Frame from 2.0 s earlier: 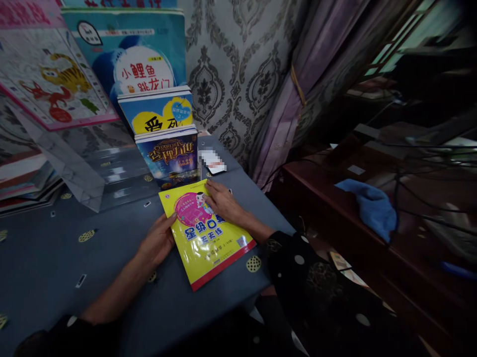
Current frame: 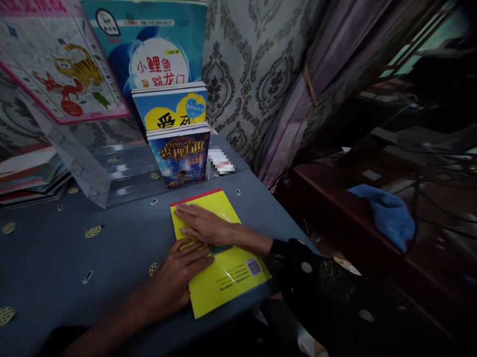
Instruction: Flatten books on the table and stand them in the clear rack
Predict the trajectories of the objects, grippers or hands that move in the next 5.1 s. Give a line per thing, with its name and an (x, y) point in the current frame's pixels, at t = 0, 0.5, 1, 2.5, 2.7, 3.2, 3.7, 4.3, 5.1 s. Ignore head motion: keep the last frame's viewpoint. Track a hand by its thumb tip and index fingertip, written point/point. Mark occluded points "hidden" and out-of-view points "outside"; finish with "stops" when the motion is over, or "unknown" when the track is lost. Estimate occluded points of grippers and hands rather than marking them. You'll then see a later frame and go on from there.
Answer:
yellow workbook: (218, 248) (218, 250) (214, 246) (219, 242) (216, 242) (213, 243) (213, 251) (207, 247) (213, 248)
left hand: (203, 279)/(221, 262) (201, 278)/(219, 261) (202, 281)/(220, 261) (191, 249)/(198, 232) (183, 241)/(192, 229) (182, 243)/(192, 231) (181, 244)/(196, 236) (179, 246)/(192, 237) (174, 246)/(193, 235)
right hand: (179, 231)/(171, 214) (204, 211)/(205, 191) (223, 247)/(223, 215) (256, 279)/(243, 251) (257, 280)/(241, 251) (247, 283)/(235, 255) (227, 243)/(217, 236) (175, 214)/(176, 199) (206, 206)/(207, 191)

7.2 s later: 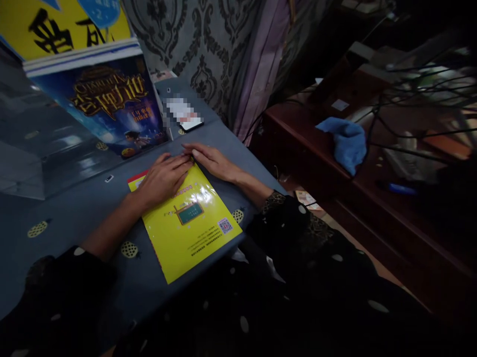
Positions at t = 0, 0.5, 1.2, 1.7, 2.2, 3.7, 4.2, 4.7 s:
yellow workbook: (185, 214) (181, 212) (184, 213) (186, 212) (196, 232) (160, 202) hidden hidden
left hand: (187, 172)/(197, 164) (221, 225)/(228, 211) (230, 248)/(239, 230) (203, 276)/(214, 251) (186, 270)/(196, 259) unknown
right hand: (189, 151)/(178, 146) (187, 155)/(178, 156) (187, 179)/(178, 166) (195, 188)/(184, 176) (212, 226)/(197, 205) (196, 192)/(179, 170) unknown

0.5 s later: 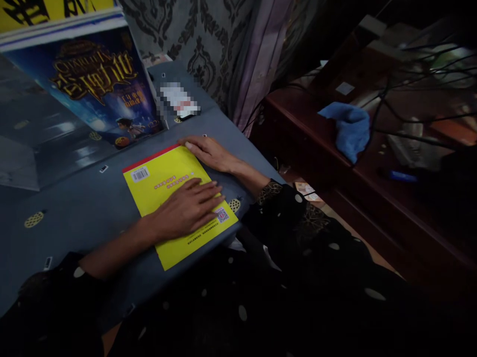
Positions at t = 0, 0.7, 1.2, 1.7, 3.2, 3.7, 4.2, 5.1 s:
yellow workbook: (177, 201) (181, 202) (183, 202) (193, 221) (154, 190) hidden hidden hidden
left hand: (217, 214)/(225, 200) (226, 236)/(236, 219) (199, 263)/(210, 239) (184, 258)/(193, 247) unknown
right hand: (182, 143)/(173, 145) (183, 168)/(175, 156) (191, 178)/(181, 165) (209, 215)/(193, 194) (190, 179)/(172, 157) unknown

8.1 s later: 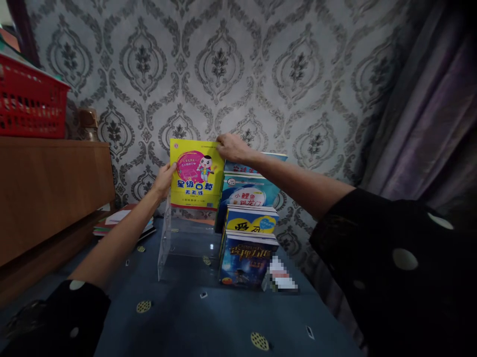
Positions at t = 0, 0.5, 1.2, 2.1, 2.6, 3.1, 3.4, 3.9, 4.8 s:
left hand: (180, 160)/(181, 164) (179, 163)/(180, 166) (180, 165)/(180, 167) (165, 183)/(166, 184) (179, 181)/(180, 183) (179, 180)/(180, 181) (179, 179)/(179, 181) (144, 185)/(149, 189) unknown
right hand: (217, 146)/(213, 150) (219, 145)/(214, 151) (217, 145)/(214, 142) (286, 244)/(283, 237) (276, 253)/(265, 243) (273, 252)/(263, 240) (272, 252)/(263, 240) (276, 257)/(267, 248) (261, 304)/(252, 294)

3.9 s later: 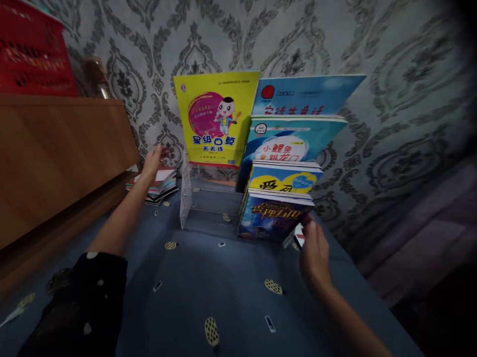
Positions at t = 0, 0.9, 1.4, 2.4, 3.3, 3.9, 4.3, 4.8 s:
red-brown and white book: (158, 177) (154, 181) (151, 184) (145, 249) (147, 285) (232, 319) (283, 328) (283, 325)
right hand: (310, 220)/(299, 211) (283, 261)/(273, 251) (283, 261)/(271, 253) (280, 263)/(265, 257) (278, 264)/(260, 259) (283, 282)/(266, 274) (291, 289)/(284, 273) (289, 292)/(282, 272)

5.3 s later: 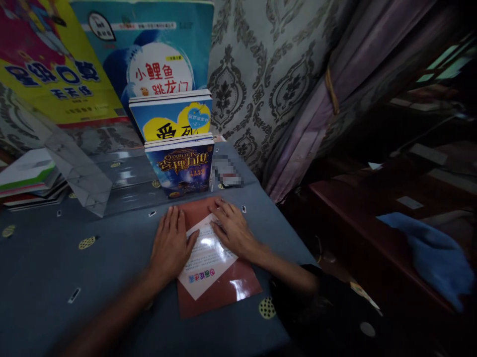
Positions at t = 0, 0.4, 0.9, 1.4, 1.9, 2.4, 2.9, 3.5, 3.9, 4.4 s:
left hand: (197, 229)/(185, 211) (200, 229)/(190, 208) (212, 225)/(207, 204) (222, 220)/(223, 202) (224, 218)/(225, 200) (223, 219)/(226, 202) (224, 219)/(225, 203) (223, 218)/(228, 208) (226, 224)/(229, 213) (231, 236)/(234, 221)
right hand: (213, 223)/(208, 207) (214, 222)/(208, 207) (222, 211)/(214, 200) (229, 202)/(220, 194) (229, 204)/(221, 196) (233, 200)/(221, 197) (226, 192)/(218, 190) (231, 201)/(221, 198) (236, 206)/(223, 204) (242, 216)/(227, 214)

